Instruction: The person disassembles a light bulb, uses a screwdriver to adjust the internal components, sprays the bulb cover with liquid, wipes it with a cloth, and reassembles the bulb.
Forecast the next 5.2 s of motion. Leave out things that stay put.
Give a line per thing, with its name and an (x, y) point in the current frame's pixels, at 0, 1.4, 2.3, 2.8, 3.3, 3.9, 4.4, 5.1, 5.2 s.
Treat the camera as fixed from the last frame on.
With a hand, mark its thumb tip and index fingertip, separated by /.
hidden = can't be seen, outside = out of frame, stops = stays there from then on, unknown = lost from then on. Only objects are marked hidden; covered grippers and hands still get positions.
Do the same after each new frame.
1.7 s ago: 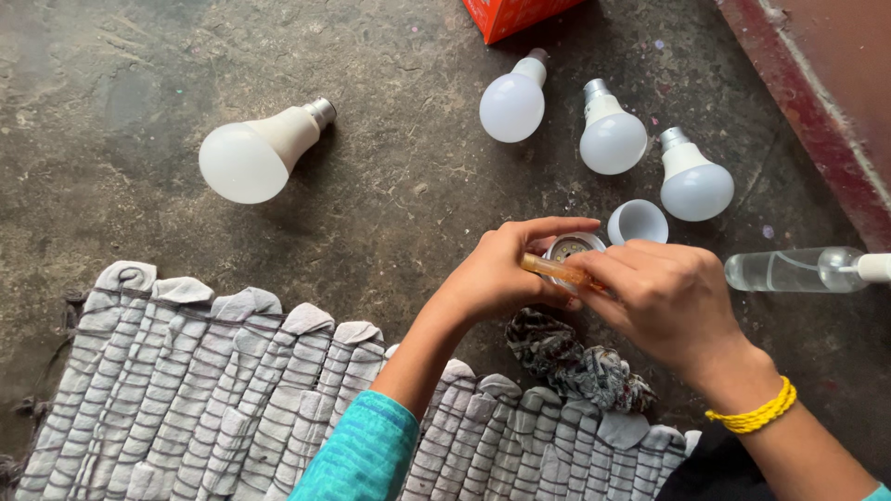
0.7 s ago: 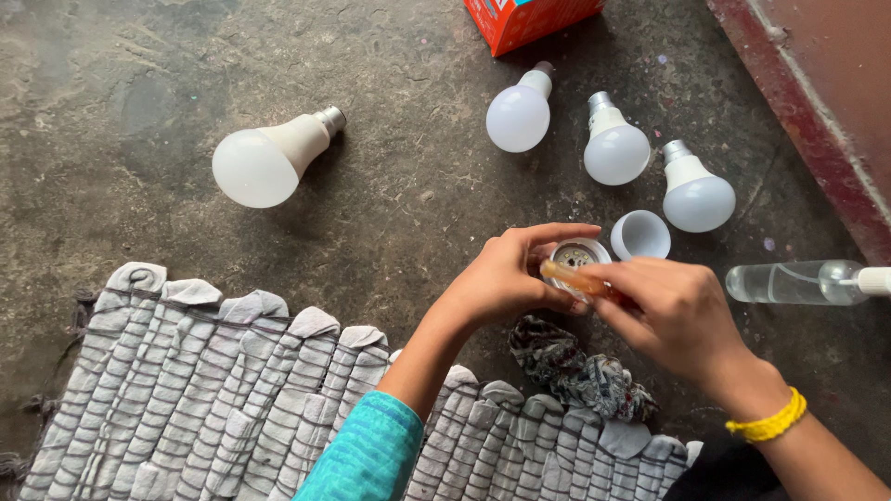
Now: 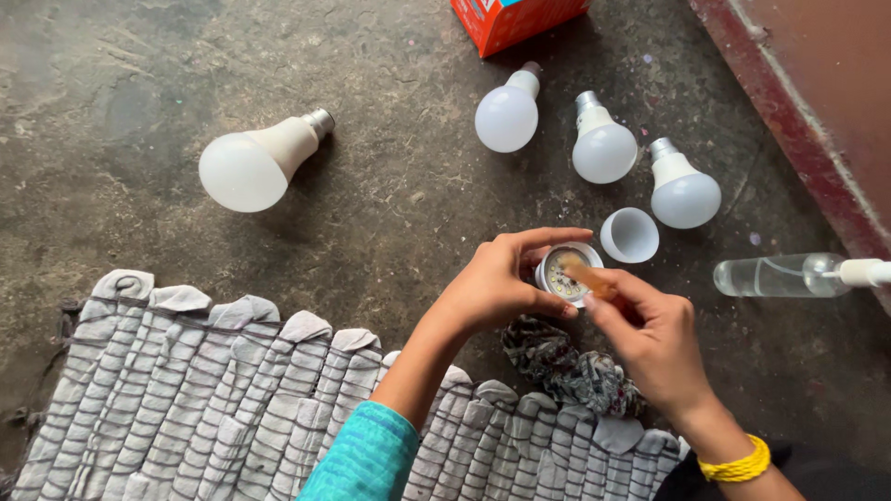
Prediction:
orange-handled screwdriver: (596, 284) (597, 288) (576, 240) (582, 237) (591, 234) (592, 230) (593, 231) (601, 230) (603, 228)
left hand: (570, 319)/(587, 235) (570, 314)/(580, 231) (551, 284)/(539, 265) (549, 283)/(547, 259) (543, 275)/(551, 254) (554, 271)/(551, 254) (554, 267)/(550, 253) (566, 271)/(556, 250) (570, 276)/(558, 247)
right hand: (593, 303)/(581, 272) (585, 305)/(575, 265) (561, 273)/(553, 266) (565, 266)/(552, 269) (570, 257)/(556, 260) (574, 253)/(559, 262) (575, 255)/(559, 262) (580, 253)/(566, 258) (583, 251)/(569, 254)

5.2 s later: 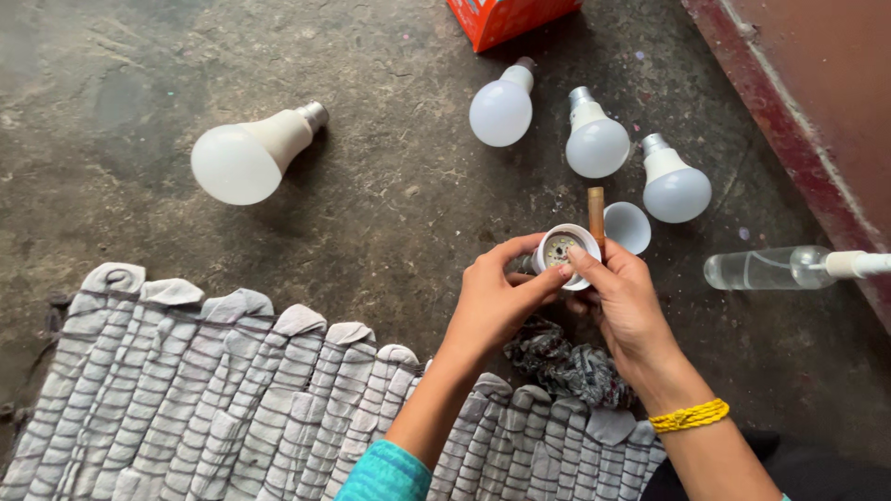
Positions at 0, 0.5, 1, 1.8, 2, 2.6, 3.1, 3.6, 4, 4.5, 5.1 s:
orange-handled screwdriver: (597, 224) (704, 257) (675, 271) (669, 261) (669, 261) (659, 255) (669, 251) (664, 262) (666, 269) (655, 261) (670, 273)
left hand: (566, 270)/(553, 242) (575, 291)/(561, 244) (589, 288)/(569, 247) (579, 286)/(562, 244) (577, 287)/(561, 245) (571, 287)/(558, 244) stops
right hand: (578, 247)/(564, 250) (718, 241)/(668, 254) (611, 265)/(630, 259) (599, 264)/(617, 257) (599, 264)/(615, 259) (589, 261)/(605, 261) (596, 258)/(622, 251) (597, 265)/(621, 259) (595, 269)/(616, 270) (582, 262)/(612, 267) (599, 265)/(630, 256)

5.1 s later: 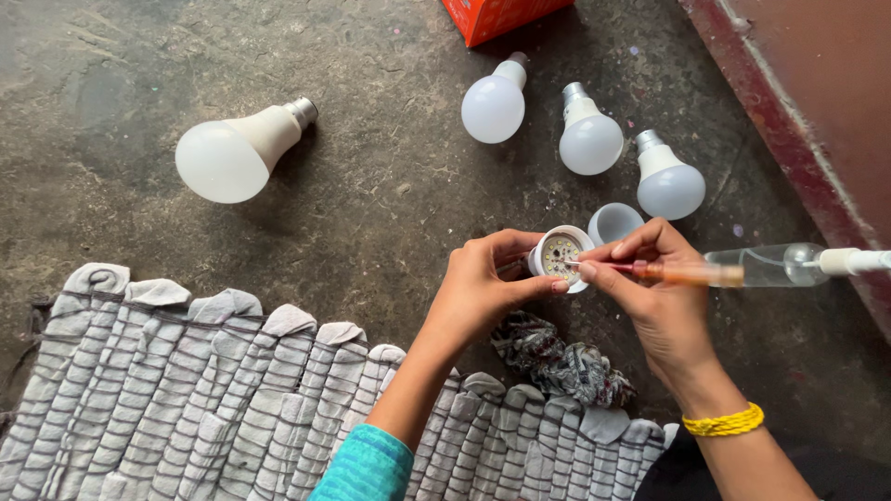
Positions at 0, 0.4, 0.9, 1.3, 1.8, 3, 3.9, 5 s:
white bulb base with LED board: (561, 256) (560, 255) (559, 254) (560, 257) (562, 265) (566, 261) (570, 265) outside
orange-handled screwdriver: (660, 271) (653, 274) (652, 263) (652, 256) (647, 261) (652, 285) (653, 286) outside
left hand: (558, 285)/(548, 243) (558, 285)/(548, 243) (557, 284)/(548, 242) (559, 288)/(549, 245) (563, 294)/(554, 251) (564, 289)/(557, 247) (572, 299)/(561, 249) outside
right hand: (590, 263)/(621, 254) (585, 267)/(614, 261) (580, 262)/(611, 257) (579, 264)/(610, 255) (583, 276)/(594, 269) (583, 276)/(608, 278) (584, 278)/(612, 280) outside

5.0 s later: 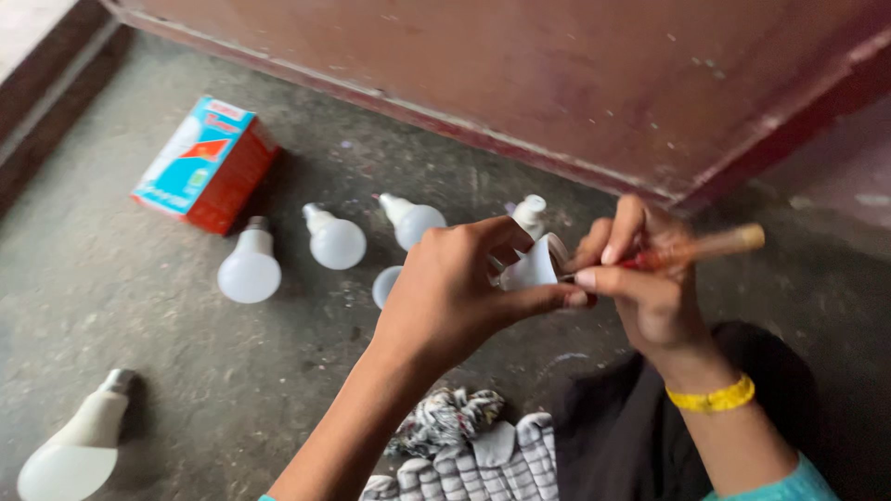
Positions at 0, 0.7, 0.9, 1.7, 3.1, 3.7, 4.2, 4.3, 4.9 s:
white bulb base with LED board: (533, 267) (637, 275) (639, 269) (607, 259) (580, 290) (595, 280) (580, 297) stops
orange-handled screwdriver: (668, 256) (763, 238) (763, 234) (726, 219) (653, 276) (730, 248) (654, 287) (654, 290) (646, 316)
left hand: (574, 303)/(523, 256) (650, 263)/(611, 277) (652, 260)/(619, 266) (627, 295)/(612, 243) (600, 322)/(574, 261) (622, 303)/(581, 261) (601, 330)/(566, 272) stops
right hand: (591, 270)/(621, 258) (688, 248)/(706, 240) (688, 245)/(706, 231) (659, 230)/(685, 217) (593, 289)/(628, 278) (664, 231)/(681, 219) (600, 281)/(583, 273) (598, 289)/(583, 272) (594, 295)/(597, 284)

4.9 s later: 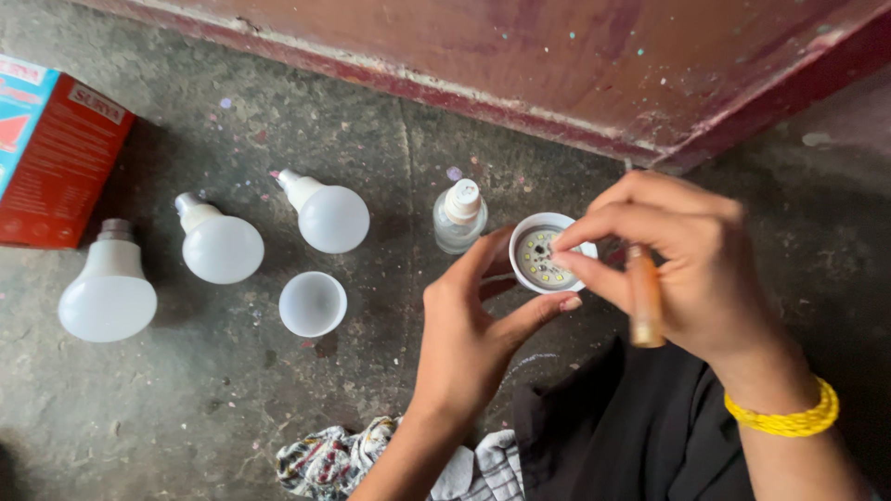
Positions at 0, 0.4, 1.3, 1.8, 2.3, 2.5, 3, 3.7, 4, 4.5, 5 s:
white bulb base with LED board: (548, 255) (535, 270) (545, 247) (562, 244) (556, 218) (553, 217) (555, 210) (574, 208) (559, 204) (545, 245) (535, 290)
orange-handled screwdriver: (642, 278) (624, 287) (614, 238) (677, 199) (639, 214) (635, 211) (637, 205) (657, 204) (672, 214) (657, 253) (648, 279)
left hand: (576, 302)/(534, 229) (572, 310)/(523, 247) (514, 257)/(498, 243) (585, 294)/(532, 215) (581, 265)/(540, 179) (579, 264)/(533, 187) (575, 263)/(532, 179) (590, 266)/(547, 196) (584, 256)/(531, 194) (586, 287)/(534, 219) (585, 328)/(517, 283)
right hand: (571, 252)/(574, 238) (555, 280)/(554, 261) (534, 243)/(525, 262) (598, 192)/(581, 191) (555, 230)/(532, 207) (552, 229)/(531, 204) (559, 221)/(532, 206) (582, 223)/(551, 190) (574, 221)/(556, 175) (570, 250)/(569, 227) (574, 295)/(561, 271)

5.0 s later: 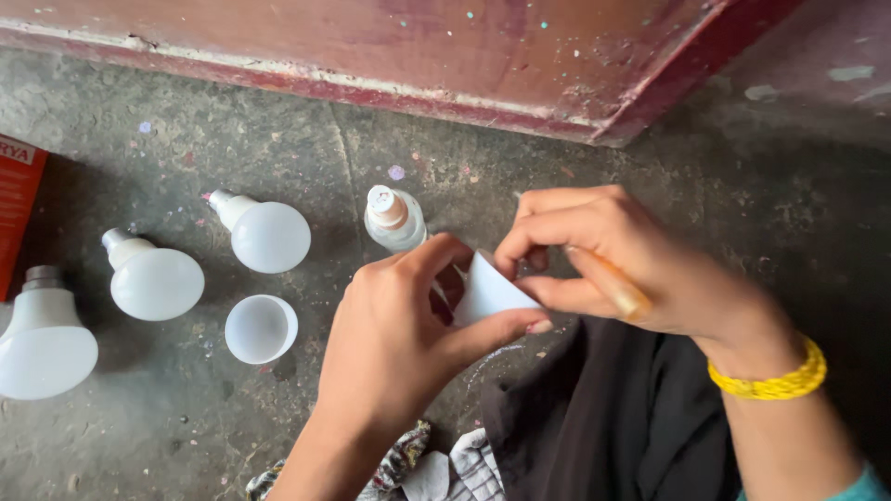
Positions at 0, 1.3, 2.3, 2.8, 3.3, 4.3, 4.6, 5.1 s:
white bulb base with LED board: (487, 292) (189, 371) (216, 401) (206, 411) (210, 411) (207, 421) (206, 416) (200, 417)
orange-handled screwdriver: (596, 270) (313, 276) (282, 369) (271, 383) (269, 384) (254, 383) (257, 390) (258, 365)
left hand: (537, 326)/(471, 287) (232, 398)/(152, 354) (249, 432)/(196, 380) (237, 440)/(189, 389) (240, 442)/(192, 389) (237, 449)/(188, 399) (236, 446)/(188, 393) (230, 453)/(185, 397)
right hand: (526, 294)/(511, 270) (279, 289)/(268, 268) (252, 389)/(256, 379) (250, 402)/(247, 396) (251, 404)/(252, 399) (225, 406)/(235, 391) (237, 405)/(234, 392) (246, 392)/(247, 383)

